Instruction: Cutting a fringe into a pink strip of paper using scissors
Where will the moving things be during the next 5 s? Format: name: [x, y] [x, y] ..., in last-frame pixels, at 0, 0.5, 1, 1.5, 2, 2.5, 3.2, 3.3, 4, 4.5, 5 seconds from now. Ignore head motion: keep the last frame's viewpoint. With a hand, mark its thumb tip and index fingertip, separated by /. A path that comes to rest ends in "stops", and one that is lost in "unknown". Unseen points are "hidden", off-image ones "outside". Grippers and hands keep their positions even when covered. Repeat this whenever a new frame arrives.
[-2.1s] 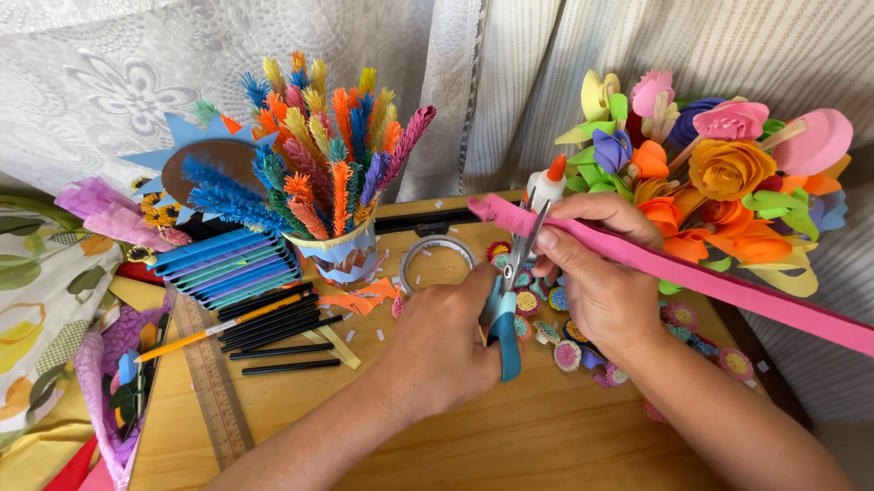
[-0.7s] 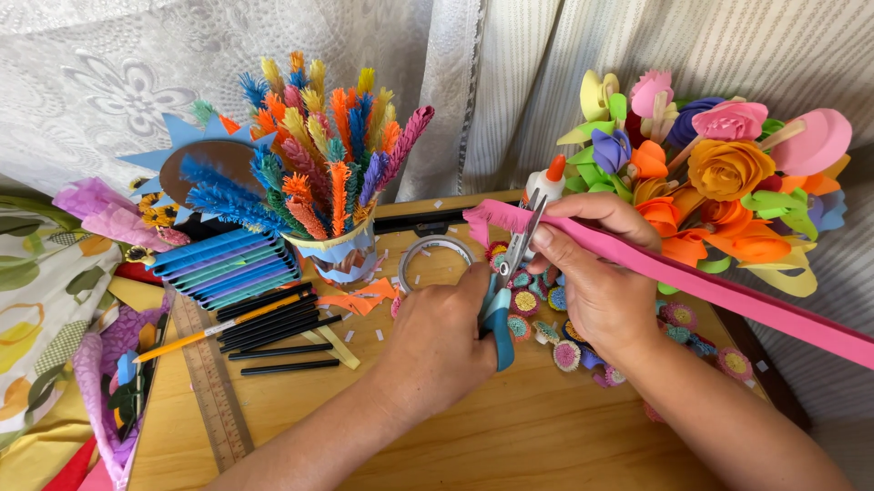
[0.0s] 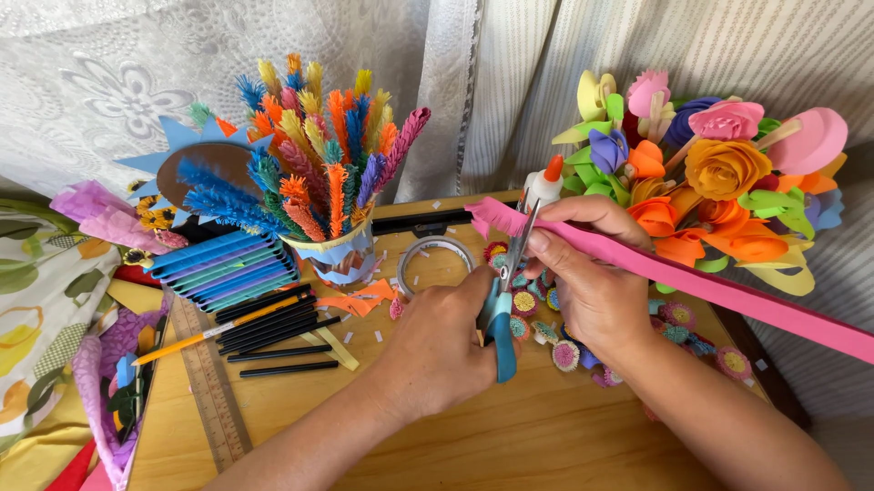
left hand: [512, 344]/[488, 315] [509, 341]/[484, 309] [526, 329]/[488, 307] [519, 331]/[483, 311] [521, 336]/[489, 312] [529, 333]/[490, 315] [482, 333]/[476, 300] [524, 333]/[483, 303] [529, 334]/[485, 316] [528, 333]/[487, 316] [516, 336]/[485, 319]

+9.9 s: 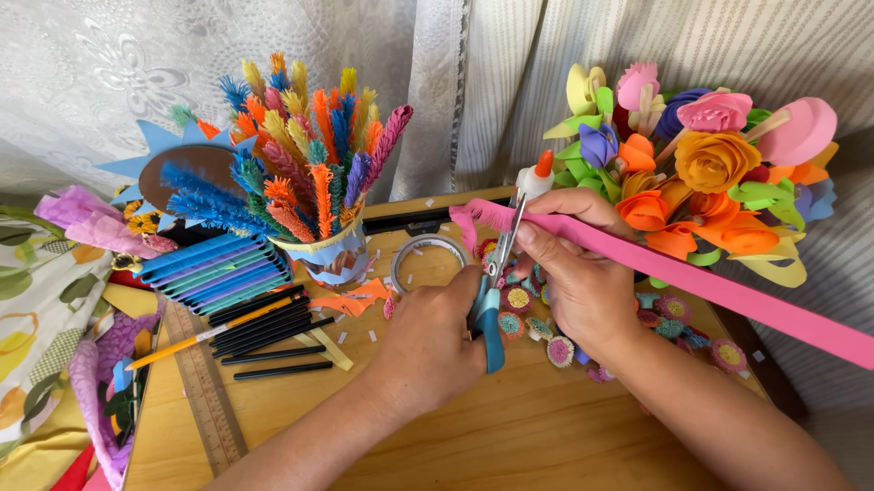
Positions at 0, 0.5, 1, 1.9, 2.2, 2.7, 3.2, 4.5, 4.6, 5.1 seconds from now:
left hand: [511, 330]/[473, 311] [484, 332]/[475, 304] [521, 330]/[477, 313] [511, 332]/[477, 311] [478, 325]/[466, 298] [506, 336]/[475, 315] [508, 334]/[474, 316] [470, 328]/[462, 299] [490, 333]/[475, 292] [475, 326]/[466, 289]

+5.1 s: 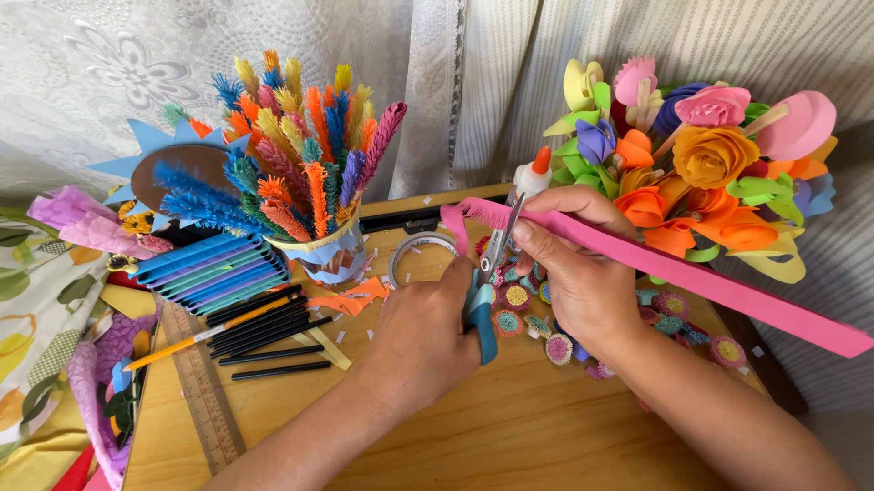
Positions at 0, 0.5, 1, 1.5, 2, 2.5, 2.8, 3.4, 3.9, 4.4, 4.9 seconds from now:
left hand: [474, 325]/[464, 287] [471, 332]/[467, 291] [472, 333]/[465, 299] [470, 327]/[465, 298] [471, 333]/[466, 297] [474, 328]/[466, 291] [489, 331]/[471, 312] [473, 326]/[460, 299] stops

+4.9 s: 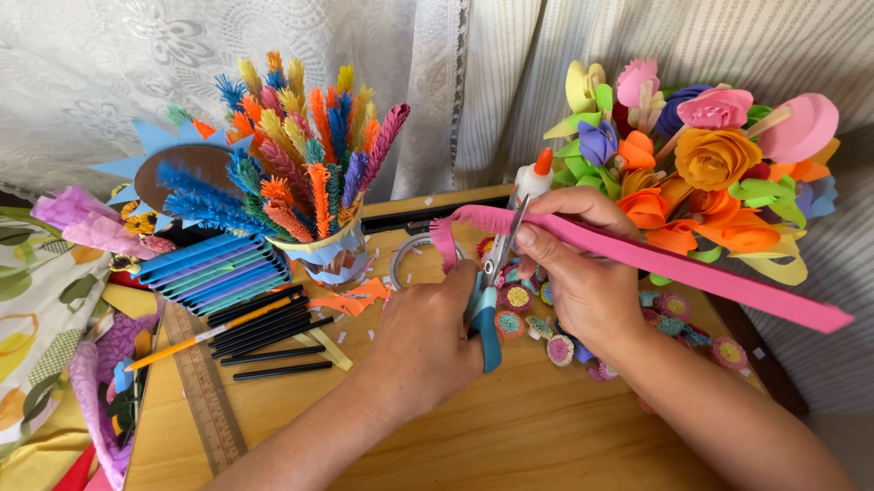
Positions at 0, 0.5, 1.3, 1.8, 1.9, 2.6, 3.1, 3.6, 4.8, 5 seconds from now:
left hand: [477, 333]/[467, 300] [478, 333]/[465, 301] [486, 329]/[469, 300] [474, 328]/[463, 301] [506, 331]/[470, 308] [497, 331]/[469, 317] [494, 333]/[473, 312] [499, 331]/[470, 313] [483, 328]/[464, 305] [507, 332]/[471, 316]

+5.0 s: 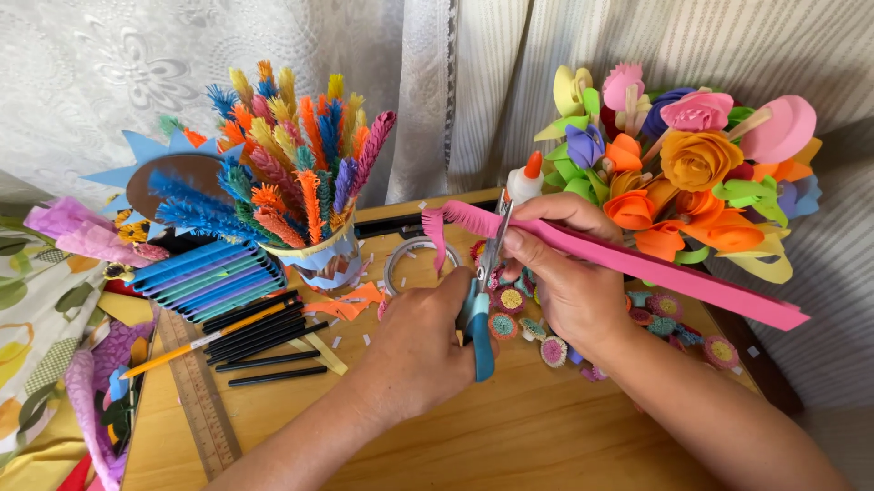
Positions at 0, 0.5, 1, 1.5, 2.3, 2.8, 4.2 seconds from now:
long pink paper strip: [598, 252] [595, 250] [593, 247] [593, 248] [587, 241] [582, 238] [583, 247]
left hand: [498, 334]/[462, 319] [490, 336]/[461, 322] [500, 332]/[462, 314] [496, 332]/[462, 315] [472, 338]/[465, 297] [477, 335]/[465, 296] [491, 333]/[464, 295]
right hand: [510, 235]/[518, 221] [509, 237]/[517, 222] [508, 235]/[518, 219] [511, 234]/[520, 216] [513, 230]/[520, 203] [519, 220]/[523, 216] [517, 230]/[521, 224]

